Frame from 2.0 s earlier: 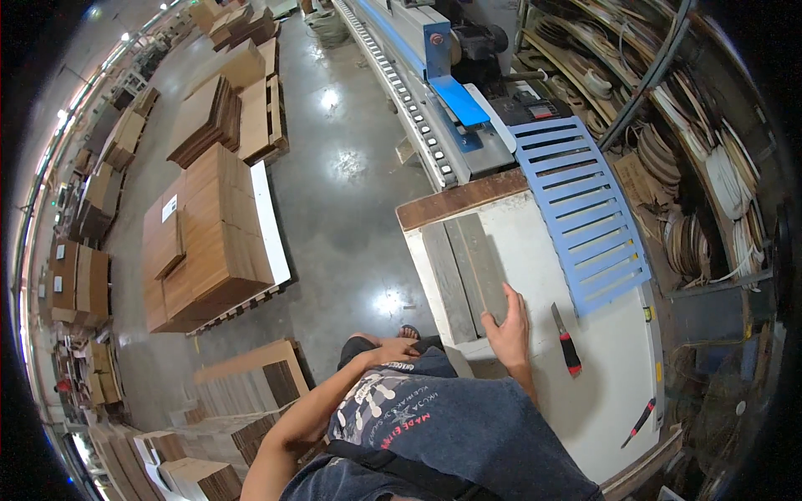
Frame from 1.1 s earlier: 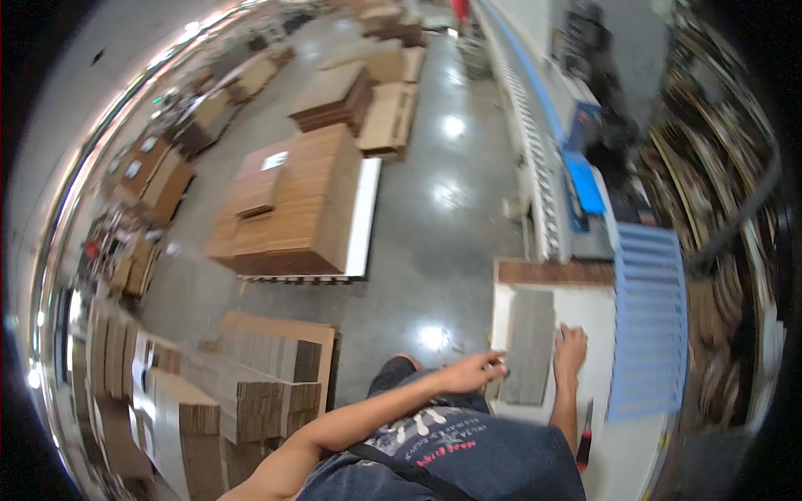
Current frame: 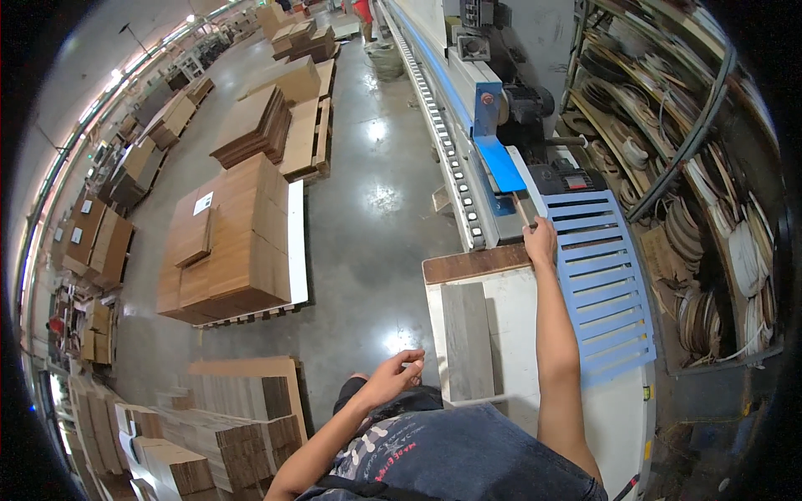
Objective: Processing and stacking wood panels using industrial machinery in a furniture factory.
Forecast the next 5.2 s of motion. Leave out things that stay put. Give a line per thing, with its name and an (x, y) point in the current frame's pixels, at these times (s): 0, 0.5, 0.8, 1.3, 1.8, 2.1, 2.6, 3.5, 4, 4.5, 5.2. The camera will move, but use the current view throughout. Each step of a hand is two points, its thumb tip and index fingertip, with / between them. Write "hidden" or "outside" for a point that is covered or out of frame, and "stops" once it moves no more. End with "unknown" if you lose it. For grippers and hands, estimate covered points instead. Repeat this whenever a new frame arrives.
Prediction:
grey wood strip: (524, 210) (539, 219) (549, 286) (471, 344) (459, 339) (458, 340) (458, 340) (458, 340) (458, 340) hidden hidden
grey wood strip: hidden hidden hidden hidden hidden hidden (522, 207) (551, 280) (493, 335) (472, 340) (480, 340)
left hand: (422, 363)/(424, 354) (413, 358)/(417, 351) (430, 354)/(433, 336) (464, 372)/(464, 339) (453, 364)/(446, 335) (446, 365)/(439, 338) (348, 421)/(341, 409) (361, 397)/(355, 374) (449, 369)/(440, 340) (458, 381)/(447, 341) (472, 370)/(476, 373)
right hand: (527, 226)/(536, 218) (542, 247)/(550, 237) (566, 324)/(547, 317) (465, 399)/(486, 375) (457, 389)/(478, 367) (479, 363)/(499, 342) (515, 257)/(530, 246) (564, 305)/(547, 293) (495, 374)/(509, 347) (481, 375)/(494, 348) (503, 344)/(504, 332)

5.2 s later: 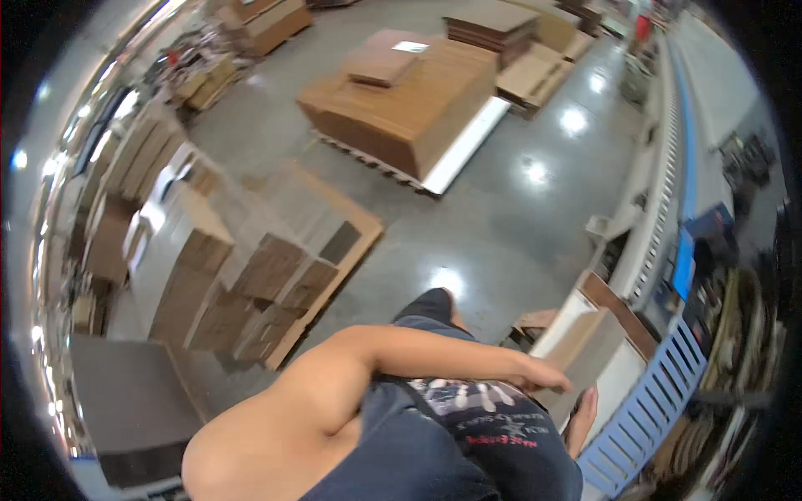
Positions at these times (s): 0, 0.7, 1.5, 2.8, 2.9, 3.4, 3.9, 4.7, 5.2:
grey wood strip: hidden (666, 314) (619, 390) (601, 362) (601, 362) hidden hidden hidden hidden
grey wood strip: hidden hidden hidden (682, 309) (682, 309) (679, 325) (677, 403) (597, 390) hidden
left hand: (570, 388)/(559, 390) (400, 335)/(395, 317) (525, 329)/(529, 315) (612, 287)/(619, 283) (621, 279)/(632, 278) (657, 275)/(667, 279) (660, 356)/(672, 365) (618, 363)/(621, 362) (588, 326)/(616, 367)
right hand: (592, 388)/(593, 379) (663, 325)/(675, 327) (596, 419)/(597, 405) (623, 400)/(629, 402) (643, 368)/(647, 371) (657, 341)/(665, 356) (623, 431)/(626, 466) (564, 422)/(555, 426) (536, 387)/(569, 422)

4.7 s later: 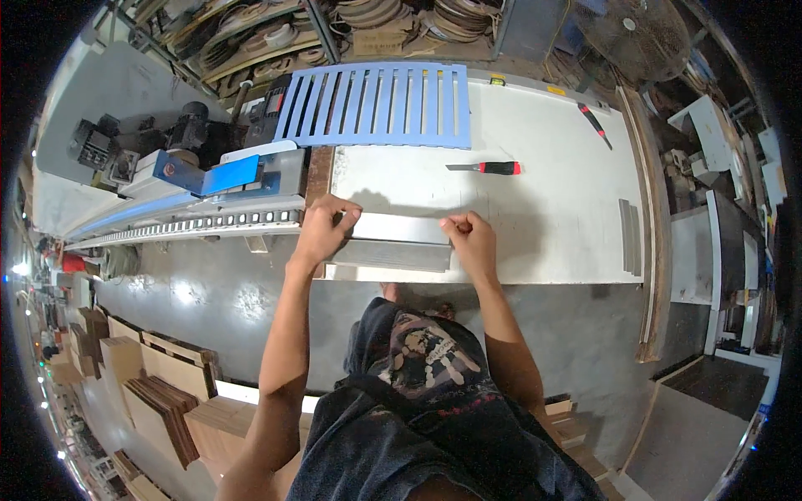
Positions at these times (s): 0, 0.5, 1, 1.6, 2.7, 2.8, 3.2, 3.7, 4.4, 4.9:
stack of grey wood strips: (391, 252) (400, 250) (408, 263) (408, 263) (407, 221) (406, 221) (406, 231) (396, 252) (394, 250) (293, 303)
left hand: (358, 215)/(355, 209) (349, 270)/(363, 214) (331, 213)/(356, 229) (335, 217)/(356, 231) (359, 273)/(369, 245) (380, 278)/(389, 248) (394, 264)/(407, 237) (316, 217)/(346, 223) (315, 230)/(334, 233) (213, 339)/(244, 324)
right hand: (444, 223)/(452, 222) (433, 280)/(441, 217) (464, 242)/(456, 236) (470, 230)/(449, 240) (374, 205)/(384, 225) (404, 208)/(412, 224) (416, 217)/(418, 231) (449, 266)/(460, 230) (454, 286)/(462, 236) (288, 257)/(301, 261)

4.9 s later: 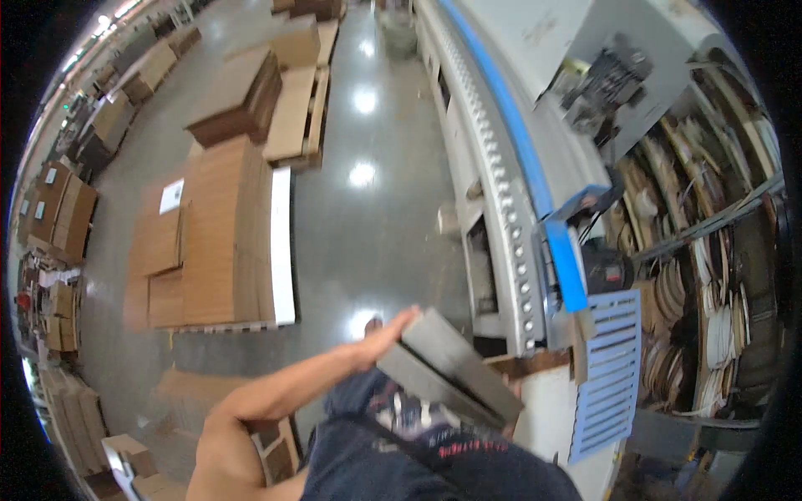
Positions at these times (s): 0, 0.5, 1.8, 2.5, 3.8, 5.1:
stack of grey wood strips: (451, 371) (373, 204) (355, 9) outside outside outside
left hand: (415, 306)/(428, 328) (320, 143)/(342, 165) (329, 2)/(335, 11) outside outside outside
right hand: (504, 375)/(489, 366) (448, 208)/(428, 210) outside/(377, 11) outside outside outside

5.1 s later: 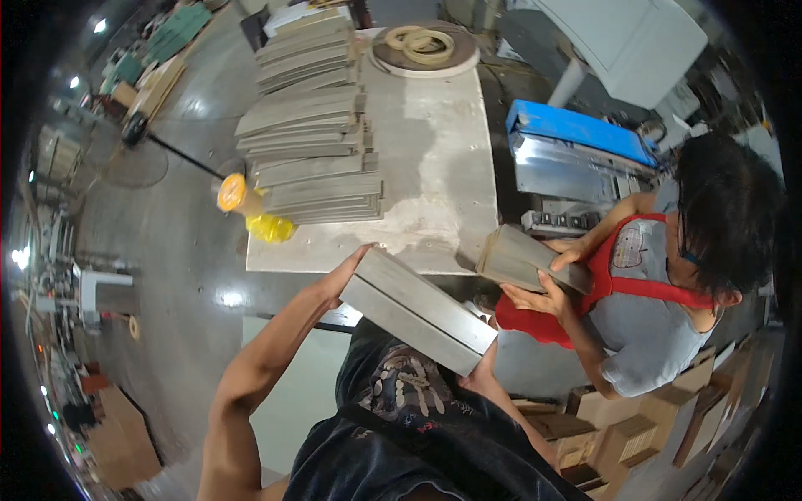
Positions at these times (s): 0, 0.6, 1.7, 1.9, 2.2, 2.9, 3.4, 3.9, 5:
stack of grey wood strips: (417, 311) (469, 263) (464, 240) (460, 241) (463, 201) (454, 97) (458, 99) hidden hidden
left hand: (369, 243)/(385, 252) (471, 187)/(461, 201) (400, 194)/(407, 202) (422, 218)/(456, 222) (445, 168)/(473, 183) (456, 68)/(455, 89) outside (675, 455)/(667, 479) (718, 341)/(715, 339)
right hand: (492, 316)/(460, 311) (517, 314)/(498, 293) (515, 214)/(490, 224) (491, 203)/(460, 223) (492, 173)/(458, 189) (485, 99)/(475, 124) (515, 278)/(496, 271) (571, 409)/(551, 400) (614, 415)/(603, 416)

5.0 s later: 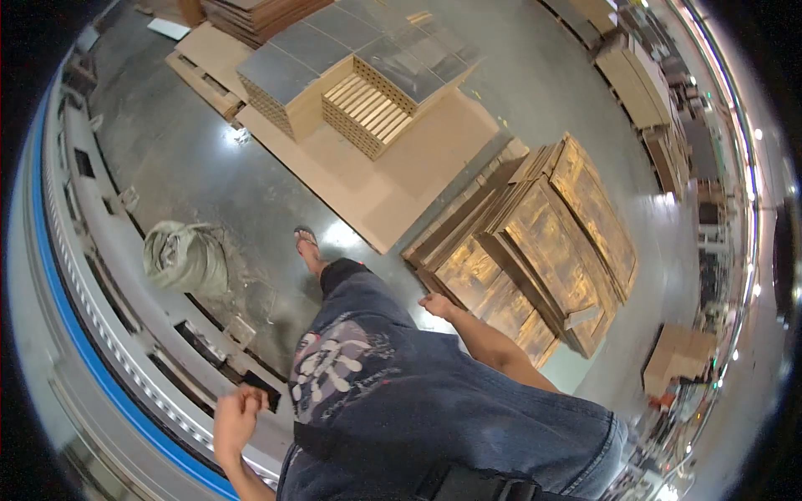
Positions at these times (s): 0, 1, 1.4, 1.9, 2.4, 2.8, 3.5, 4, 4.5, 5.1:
left hand: (253, 402)/(260, 404) (137, 213)/(139, 222) (177, 155)/(175, 166) (269, 92)/(257, 104) (381, 44)/(370, 46) (434, 62)/(426, 57) (427, 90)/(427, 81) (401, 115)/(393, 112) (301, 157)/(301, 161) (239, 275)/(243, 282)
right hand: (417, 302)/(424, 303) (256, 310)/(255, 320) (271, 282)/(269, 288) (407, 266)/(403, 266) (433, 274)/(424, 278) (444, 262)/(431, 271) (355, 247)/(356, 244) (453, 233)/(446, 227) (494, 232)/(482, 230) (383, 332)/(364, 342)

